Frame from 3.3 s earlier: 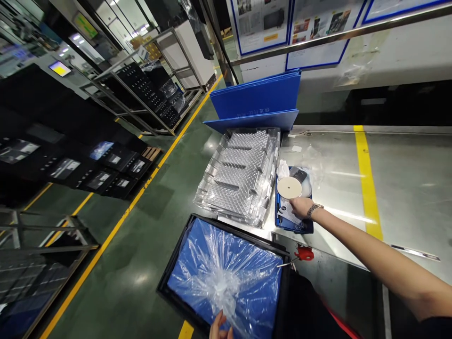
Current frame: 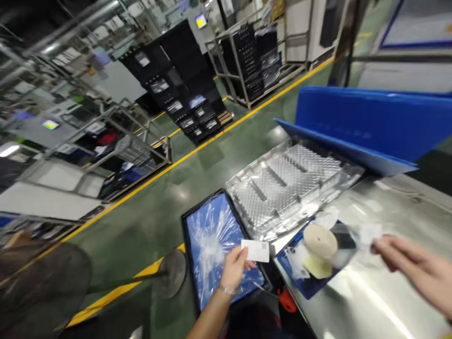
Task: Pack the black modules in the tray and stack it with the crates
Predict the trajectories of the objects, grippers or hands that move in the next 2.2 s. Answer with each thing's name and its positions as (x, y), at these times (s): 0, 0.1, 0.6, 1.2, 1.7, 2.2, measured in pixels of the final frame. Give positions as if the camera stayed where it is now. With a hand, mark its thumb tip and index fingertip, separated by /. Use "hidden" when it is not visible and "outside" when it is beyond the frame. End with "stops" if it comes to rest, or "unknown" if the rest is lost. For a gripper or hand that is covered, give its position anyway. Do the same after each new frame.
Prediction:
white label card: hidden hidden (197, 275) outside outside hidden
small white paper slip: hidden (299, 256) (226, 284) outside hidden hidden

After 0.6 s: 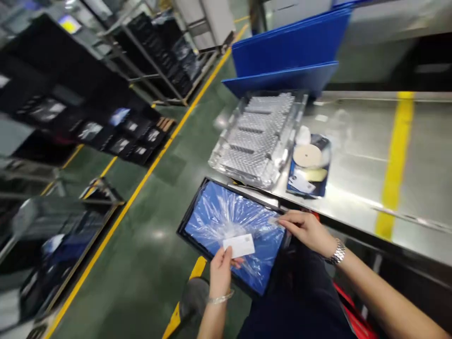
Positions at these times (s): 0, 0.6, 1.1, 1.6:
white label card: (239, 246) (316, 329) (301, 280) hidden
small white paper slip: (274, 220) (327, 323) hidden hidden
left hand: (234, 244)/(237, 245) (321, 325)/(309, 324) (298, 278)/(295, 274) unknown
right hand: (280, 222)/(280, 226) (333, 324)/(321, 315) (345, 296)/(340, 295) (291, 275)/(289, 272)

